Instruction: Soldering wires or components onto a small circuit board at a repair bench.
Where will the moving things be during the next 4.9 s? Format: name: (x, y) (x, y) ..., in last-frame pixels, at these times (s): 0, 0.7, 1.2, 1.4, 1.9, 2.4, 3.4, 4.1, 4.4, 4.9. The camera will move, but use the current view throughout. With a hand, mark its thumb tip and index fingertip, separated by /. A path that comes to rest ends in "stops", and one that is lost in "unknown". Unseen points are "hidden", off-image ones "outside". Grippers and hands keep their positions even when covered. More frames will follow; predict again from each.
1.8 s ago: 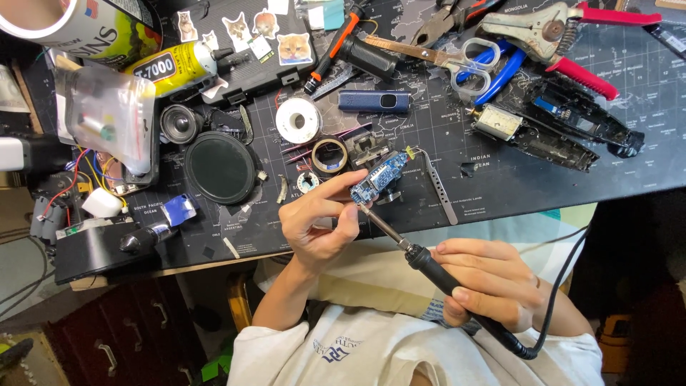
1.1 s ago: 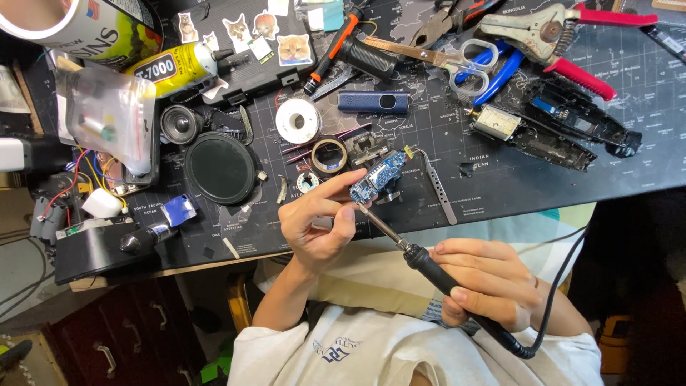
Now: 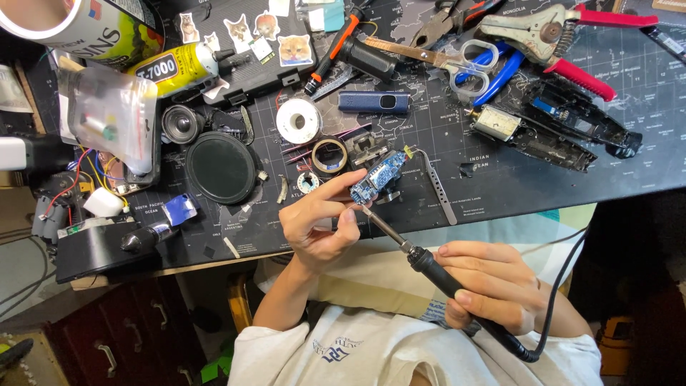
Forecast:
black-handled soldering iron: (436, 274) (433, 272) (432, 273) (433, 273) (433, 272) (433, 274) (470, 239) (399, 151) (395, 142) (401, 144)
left hand: (351, 208)/(351, 215) (350, 207)/(350, 215) (351, 208)/(349, 217) (351, 209)/(349, 217) (351, 209)/(348, 217) (352, 209)/(349, 219) (344, 208)/(343, 219) (332, 200)/(336, 215) (308, 217)/(313, 231) (357, 220)/(358, 221)
right hand: (451, 305)/(466, 290) (450, 304)/(462, 290) (448, 305)/(461, 291) (449, 304)/(461, 291) (446, 304)/(461, 291) (445, 305)/(458, 292) (472, 275)/(477, 259) (390, 179)/(384, 176) (386, 174)/(383, 174) (391, 177)/(394, 174)

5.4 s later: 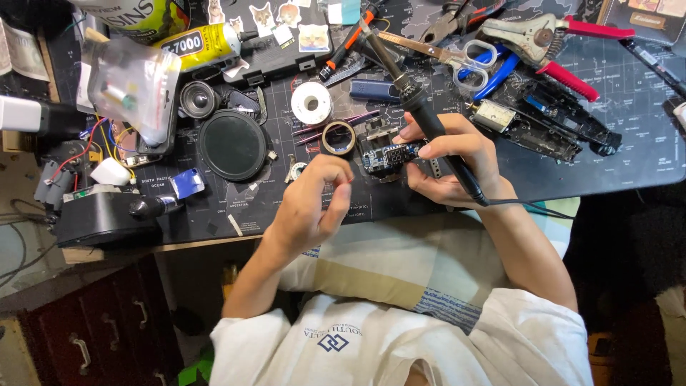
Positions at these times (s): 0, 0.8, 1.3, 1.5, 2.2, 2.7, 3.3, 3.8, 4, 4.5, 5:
black-handled soldering iron: (429, 121) (430, 126) (423, 128) (422, 133) (439, 111) (431, 102) (426, 115) (437, 128) (433, 169) (376, 178) (381, 170)
small blue circuit board: (391, 157) (394, 161) (393, 164) (392, 165) (396, 151) (393, 146) (390, 157) (394, 162) (389, 162) (389, 143) (392, 134)
left hand: (348, 185)/(347, 189) (366, 182)/(360, 189) (367, 188)/(362, 193) (365, 183)/(360, 191) (360, 175)/(351, 164) (359, 171)/(356, 176) (364, 179)/(358, 181) (365, 182)/(359, 183) (364, 181)/(359, 183) (367, 179)/(360, 179) (366, 173)/(363, 174)
right hand: (407, 160)/(421, 151) (411, 161)/(422, 155) (407, 166)/(419, 161) (409, 168)/(419, 166) (409, 152)/(438, 143) (402, 144)/(426, 130) (398, 155)/(421, 142) (414, 171)/(428, 163) (410, 189)/(414, 205) (365, 184)/(372, 204) (369, 179)/(378, 198)

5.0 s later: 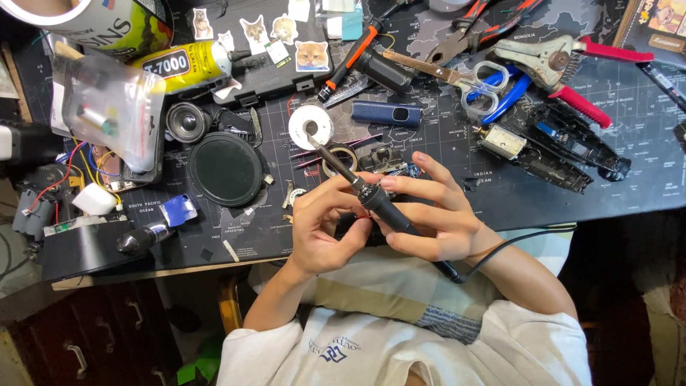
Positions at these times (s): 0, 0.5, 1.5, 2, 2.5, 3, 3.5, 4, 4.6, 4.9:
black-handled soldering iron: (387, 211) (423, 139) (430, 184) (428, 194) (479, 223) (522, 278) (478, 286) (459, 282) (453, 286) (451, 287)
small blue circuit board: (399, 174) (402, 186) (401, 202) (399, 204) (403, 203) stops
small black circuit board clamp stand: (382, 159) (385, 163) (390, 169) stops
right hand: (373, 219)/(384, 243) (395, 201)/(423, 174) (395, 212)/(416, 215) (398, 213)/(416, 221) (461, 264)/(465, 257) (568, 319)/(552, 293) (493, 299)/(500, 290) (474, 298)/(478, 291) (461, 296)/(465, 293) (451, 303)/(462, 295)

